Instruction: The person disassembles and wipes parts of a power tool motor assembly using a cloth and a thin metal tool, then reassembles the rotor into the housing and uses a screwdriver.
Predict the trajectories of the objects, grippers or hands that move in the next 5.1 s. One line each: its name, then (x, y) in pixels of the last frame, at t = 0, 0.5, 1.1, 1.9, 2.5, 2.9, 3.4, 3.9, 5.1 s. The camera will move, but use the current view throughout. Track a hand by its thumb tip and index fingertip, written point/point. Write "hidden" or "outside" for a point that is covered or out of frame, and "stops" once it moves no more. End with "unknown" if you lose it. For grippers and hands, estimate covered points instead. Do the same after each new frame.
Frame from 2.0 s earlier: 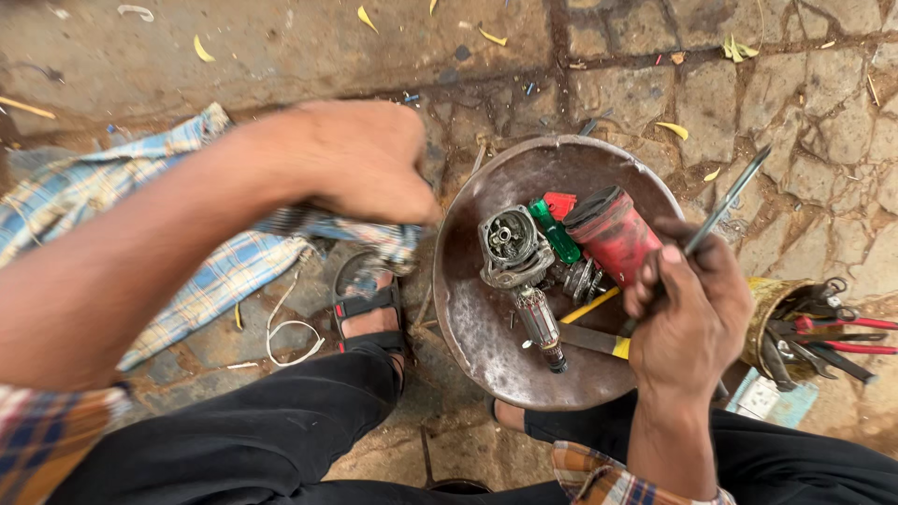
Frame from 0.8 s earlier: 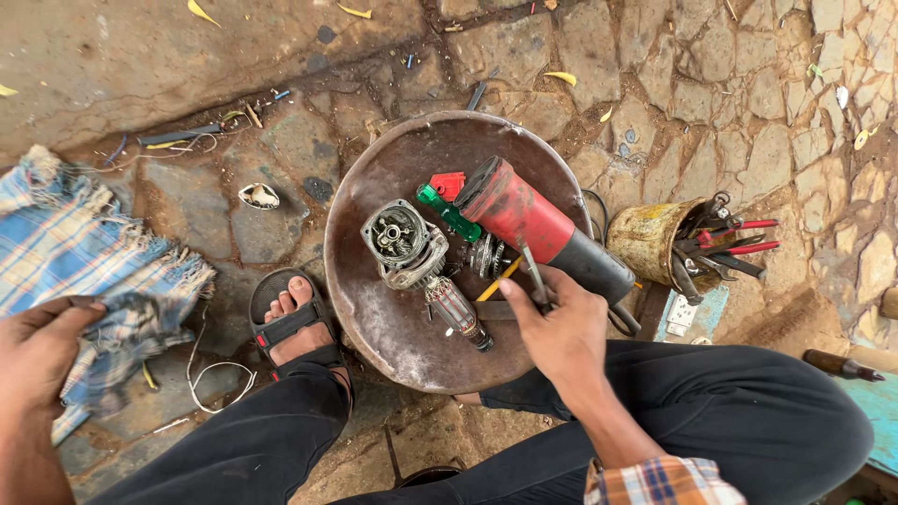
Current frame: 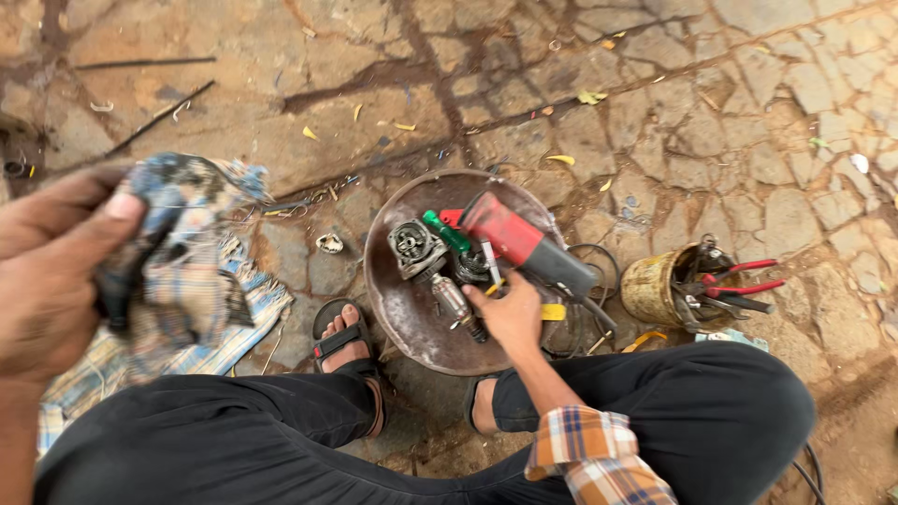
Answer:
small greasy plaid rag: (175, 260) (351, 239) (389, 258) (464, 264) (457, 319) (458, 311) (463, 330) (470, 329) (501, 275)
thin metal tool: (492, 267) (489, 263) (487, 262) (497, 310) (485, 258) hidden hidden hidden hidden
round metal gear assembly: (473, 265) (480, 270) (482, 268) (480, 278) hidden hidden hidden hidden (510, 199)
left hand: (124, 199)/(151, 172) (327, 209)/(339, 185) (376, 247)/(388, 222) (436, 291)/(466, 259) (451, 269)/(447, 248) (454, 263)/(449, 249) (459, 274)/(446, 273) (456, 278)/(454, 267) (455, 192)/(493, 179)
right hand: (467, 289)/(496, 276) (463, 278)/(488, 283) (467, 277)/(487, 280) (493, 277)/(477, 276) (480, 276)/(463, 314) (477, 295)/(475, 313) (494, 301)/(493, 273) (488, 306)/(488, 293) (506, 235)/(496, 170)

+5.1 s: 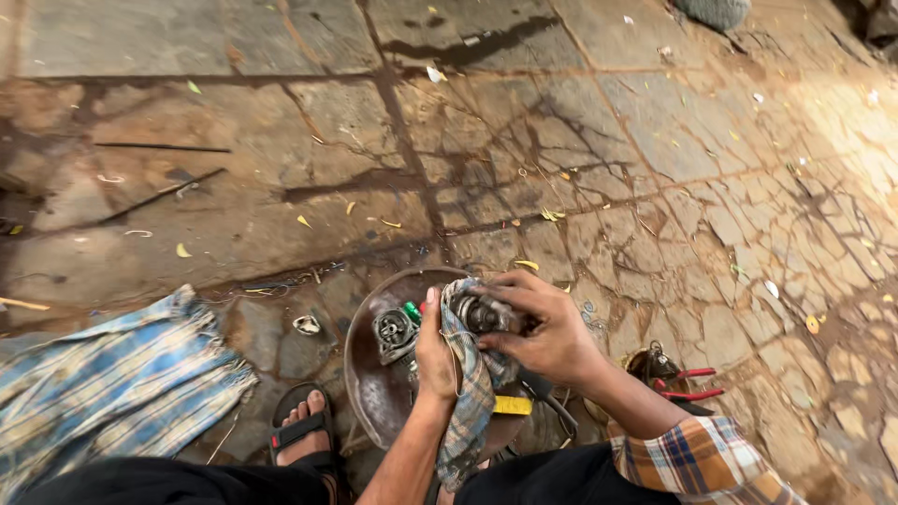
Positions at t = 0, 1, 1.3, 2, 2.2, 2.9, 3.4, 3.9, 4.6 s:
small greasy plaid rag: (470, 386) (507, 411) (509, 407) (480, 352) (492, 346) (496, 317) (499, 344) (500, 304) (508, 292)
thin metal tool: hidden hidden (545, 317) (537, 305) (543, 296) (552, 302) (564, 294) (557, 299) (552, 288)
round metal gear assembly: (484, 313) (501, 331) (507, 322) (512, 325) (524, 328) (526, 313) (528, 313) (540, 315) (535, 325)
left hand: (430, 303)/(464, 293) (451, 344)/(454, 318) (459, 338)/(468, 325) (488, 341)/(483, 340) (499, 342)/(496, 336) (528, 337)/(506, 300) (512, 333)/(492, 333) (524, 337)/(512, 308) (513, 339)/(514, 306)
right hand: (482, 347)/(476, 289) (484, 357)/(501, 310) (496, 342)/(504, 310) (527, 357)/(503, 300) (549, 324)/(507, 307) (556, 299)/(532, 316) (557, 299)/(539, 306) (525, 310)/(526, 318) (546, 296)/(535, 319)

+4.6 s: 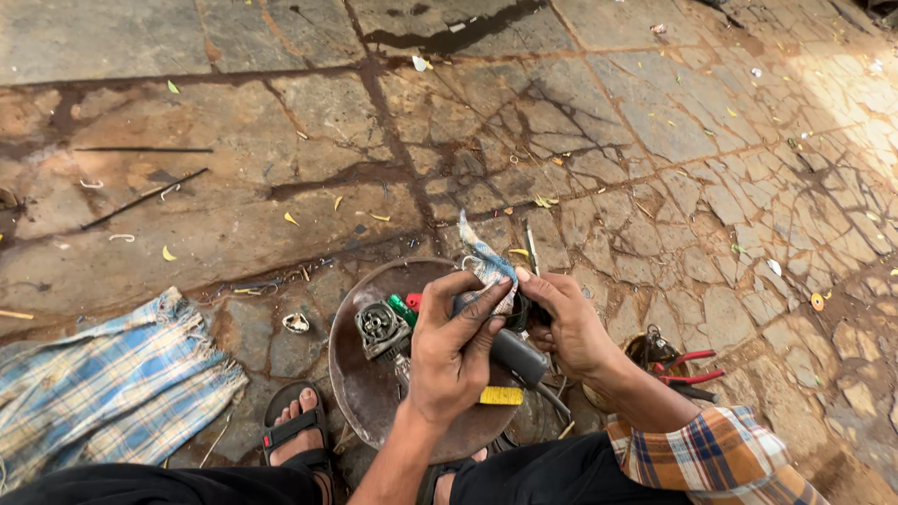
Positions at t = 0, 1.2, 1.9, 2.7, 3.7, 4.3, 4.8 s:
small greasy plaid rag: (487, 269) (473, 299) (430, 330) (475, 320) (478, 293) (450, 321) (479, 334)
thin metal tool: (535, 267) (554, 272) (571, 271) (542, 296) (531, 295) (531, 290) (512, 296)
round metal gear assembly: (516, 303) (512, 276) (542, 260) (513, 280) (507, 275) (507, 274) (486, 280)
left hand: (493, 317)/(493, 283) (510, 330)/(516, 305) (372, 279)/(388, 271) (477, 292)/(478, 274) (490, 316)/(492, 296) (432, 285)/(446, 278) (490, 336)/(502, 326)
right hand: (528, 274)/(519, 299) (536, 268)/(508, 275) (578, 233)/(548, 263) (543, 249)/(523, 290) (539, 263)/(515, 280) (544, 254)/(513, 276) (522, 261)/(488, 265)

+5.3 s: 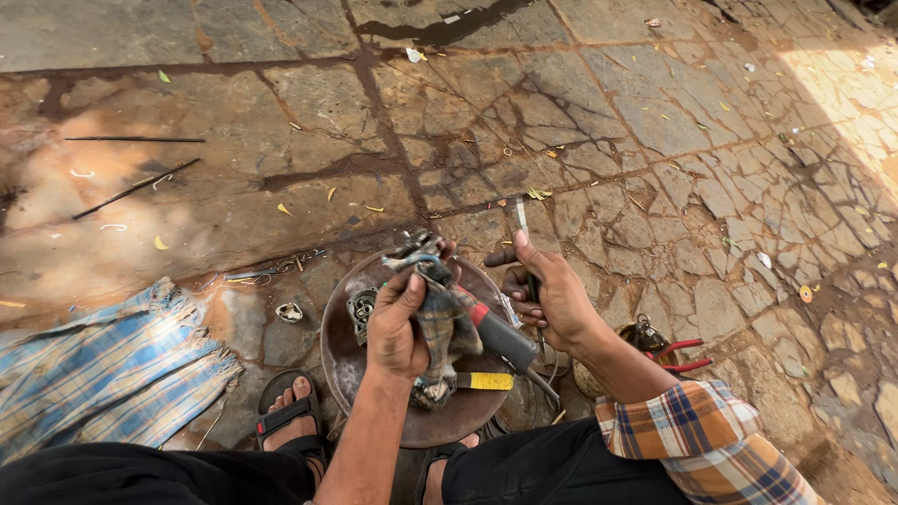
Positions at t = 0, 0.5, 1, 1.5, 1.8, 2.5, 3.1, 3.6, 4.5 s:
small greasy plaid rag: (438, 309) (421, 322) (531, 269) (484, 277) (447, 284) (450, 293) (449, 283) (447, 285) (438, 294)
thin metal tool: (529, 267) (486, 291) (626, 208) (590, 208) (504, 287) (512, 295) (524, 292) (531, 292) (524, 291)
round metal gear assembly: (422, 248) (342, 241) (392, 266) (423, 280) (410, 272) (429, 279) (418, 273) (422, 274) (426, 269)
left hand: (416, 280)/(430, 257) (309, 276)/(362, 252) (388, 283)/(373, 301) (435, 303)/(429, 302) (425, 292)/(425, 276) (454, 302)/(449, 288) (450, 307)/(441, 285) (414, 299)/(394, 278) (407, 284)/(419, 257)
right hand: (528, 239)/(495, 268) (493, 309)/(484, 309) (599, 224)/(597, 227) (578, 207)/(578, 208) (508, 290)/(501, 277) (496, 300)/(475, 280) (504, 299)/(486, 278) (512, 300)/(494, 283) (495, 302)/(487, 286)

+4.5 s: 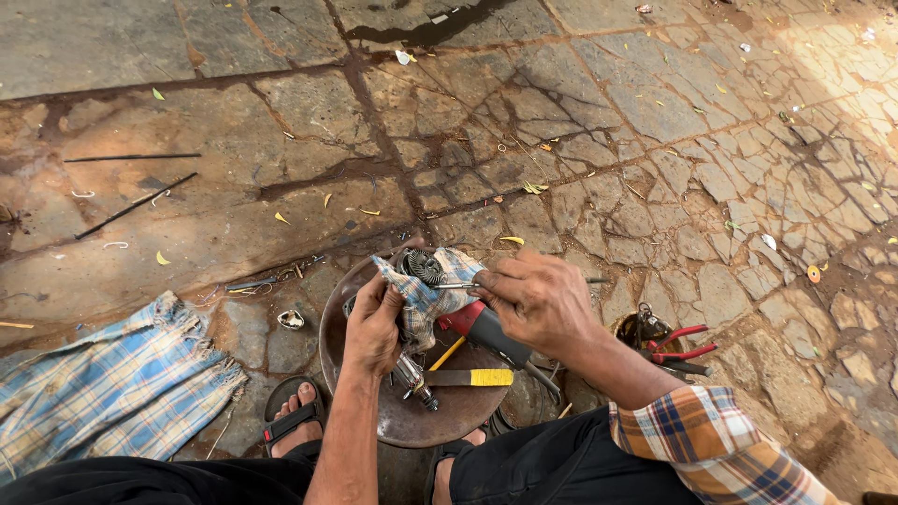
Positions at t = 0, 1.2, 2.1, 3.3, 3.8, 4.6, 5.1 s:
small greasy plaid rag: (432, 290) (452, 288) (457, 290) (455, 285) (462, 300) (449, 305) (450, 307)
thin metal tool: (516, 283) (520, 287) (534, 264) (545, 257) (548, 261) (522, 281) (517, 302)
left hand: (401, 282)/(412, 255) (442, 294)/(417, 251) (414, 296)/(414, 245) (413, 282)/(426, 265) (409, 288)/(428, 266) (422, 288)/(409, 267) (431, 293)/(409, 267)
right hand: (488, 296)/(479, 280) (481, 291)/(484, 285) (465, 298)/(488, 265) (472, 288)/(485, 258) (480, 281)/(483, 253) (459, 294)/(464, 280) (460, 295)/(467, 293)

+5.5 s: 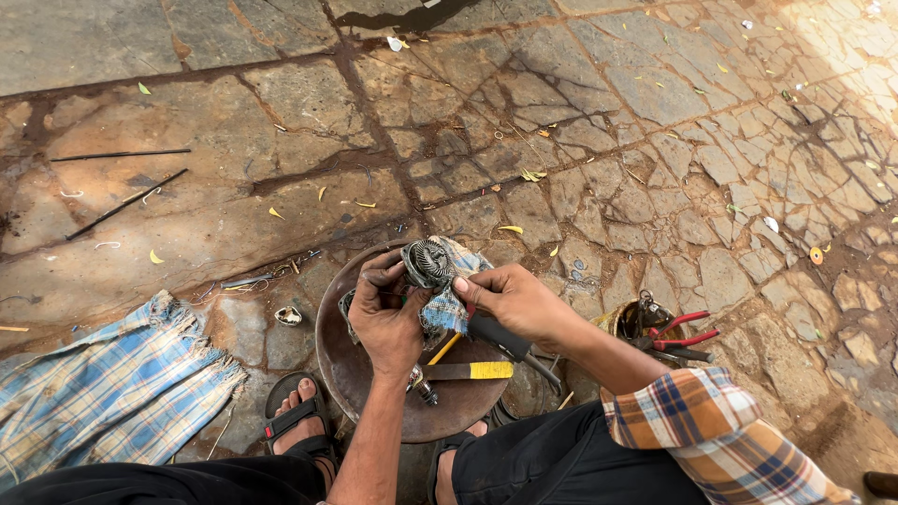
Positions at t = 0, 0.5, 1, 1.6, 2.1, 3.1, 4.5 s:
small greasy plaid rag: (452, 292) (456, 298) (474, 267) (465, 268) (451, 275) (432, 319) (485, 312)
thin metal tool: (519, 302) hidden hidden (505, 255) (489, 270) (476, 300) (308, 293)
round metal gear assembly: (427, 262) (403, 255) (407, 258) (412, 260) (410, 250) (196, 324) (265, 326)
left hand: (429, 282)/(406, 268) (411, 279)/(381, 260) (410, 287)/(407, 256) (415, 283)/(397, 262) (414, 267)/(398, 256) (204, 327)/(202, 340) (268, 331)/(265, 332)
right hand: (457, 284)/(464, 311) (491, 275)/(496, 312) (508, 235)/(514, 270) (490, 258)/(489, 258) (483, 264)/(472, 282) (462, 289)/(449, 285) (319, 274)/(311, 284)

